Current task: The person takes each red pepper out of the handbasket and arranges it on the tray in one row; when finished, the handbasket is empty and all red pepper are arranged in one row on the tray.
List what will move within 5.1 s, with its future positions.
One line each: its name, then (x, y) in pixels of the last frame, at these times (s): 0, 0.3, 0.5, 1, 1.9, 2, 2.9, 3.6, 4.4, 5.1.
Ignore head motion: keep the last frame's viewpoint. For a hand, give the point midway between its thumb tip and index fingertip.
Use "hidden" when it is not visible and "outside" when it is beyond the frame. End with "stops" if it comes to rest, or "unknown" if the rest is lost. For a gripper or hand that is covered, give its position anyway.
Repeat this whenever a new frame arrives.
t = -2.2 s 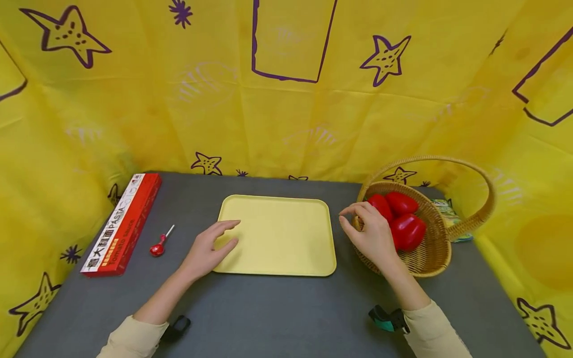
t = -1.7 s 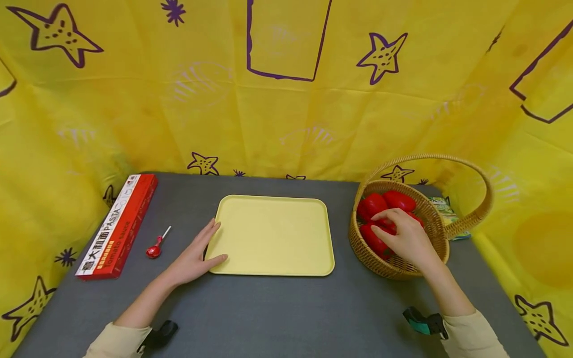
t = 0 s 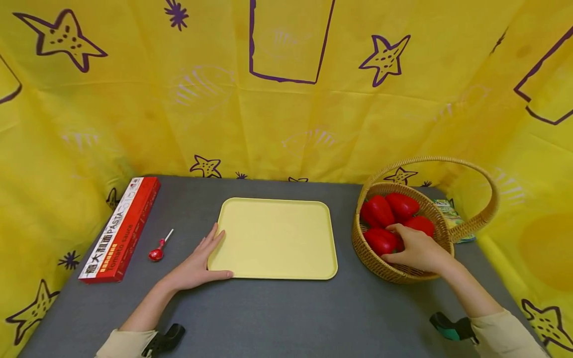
red bell pepper: (381, 242) (383, 243) (383, 243) (384, 237) (376, 222) (372, 222) (331, 230) (304, 236) (284, 233) (267, 228)
right hand: (383, 246) (386, 245) (387, 244) (388, 238) (381, 223) (376, 223) (333, 230) (304, 235) (282, 232) (264, 228)

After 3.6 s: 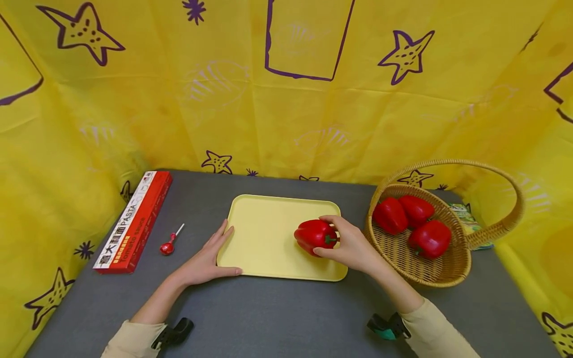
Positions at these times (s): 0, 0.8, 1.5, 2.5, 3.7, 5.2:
red bell pepper: (315, 237) (295, 232) (278, 227) (261, 218) (243, 208) (242, 210)
right hand: (315, 236) (293, 231) (275, 226) (256, 215) (237, 206) (248, 205)

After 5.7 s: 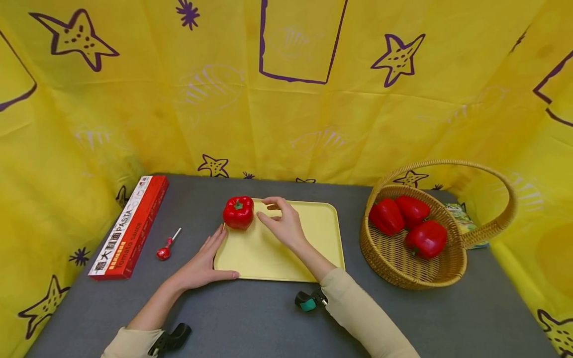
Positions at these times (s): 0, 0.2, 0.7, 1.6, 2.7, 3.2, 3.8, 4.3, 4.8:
right hand: (256, 209) (264, 209) (285, 212) (323, 221) (374, 226) (383, 213) (383, 207) (382, 209) (381, 211)

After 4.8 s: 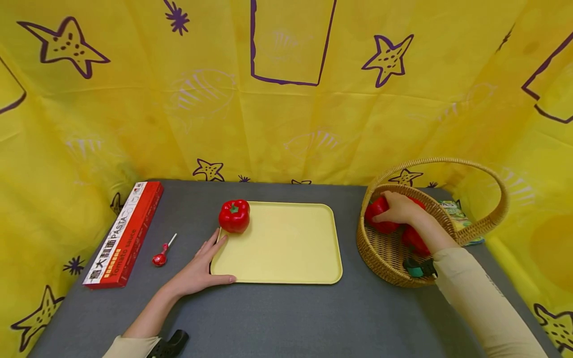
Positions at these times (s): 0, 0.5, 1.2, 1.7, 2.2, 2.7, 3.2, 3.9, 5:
red bell pepper: (382, 214) (382, 215) (385, 218) (386, 220) (388, 220) (387, 219) (387, 220) (373, 221) (330, 232)
right hand: (376, 211) (378, 212) (381, 212) (384, 214) (386, 215) (386, 215) (386, 217) (372, 220) (330, 230)

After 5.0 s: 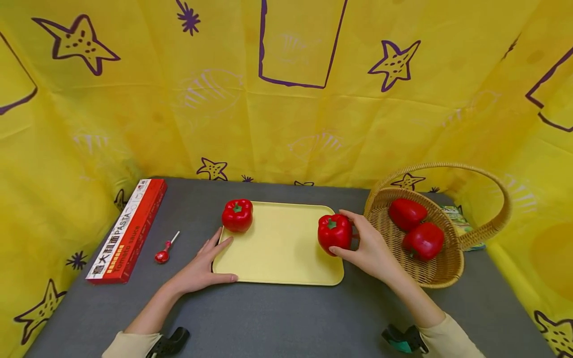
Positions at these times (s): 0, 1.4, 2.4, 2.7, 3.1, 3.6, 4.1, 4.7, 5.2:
red bell pepper: (335, 233) (299, 231) (277, 220) (273, 217) (271, 215) (268, 215) stops
right hand: (333, 232) (297, 229) (275, 219) (271, 217) (269, 215) (266, 214) (264, 215) (264, 215) (270, 215)

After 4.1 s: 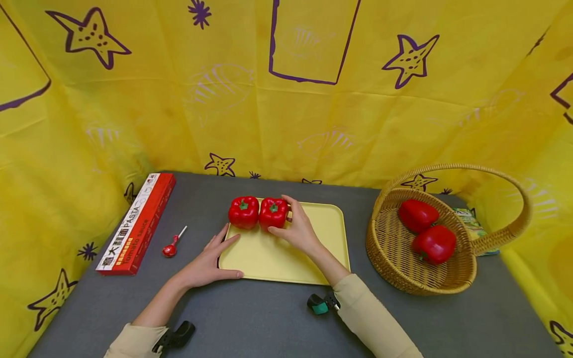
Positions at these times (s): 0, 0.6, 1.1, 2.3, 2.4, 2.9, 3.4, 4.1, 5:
right hand: (271, 212) (271, 213) (277, 213) (324, 221) (327, 222) (353, 226) (385, 228) (411, 241) (422, 250)

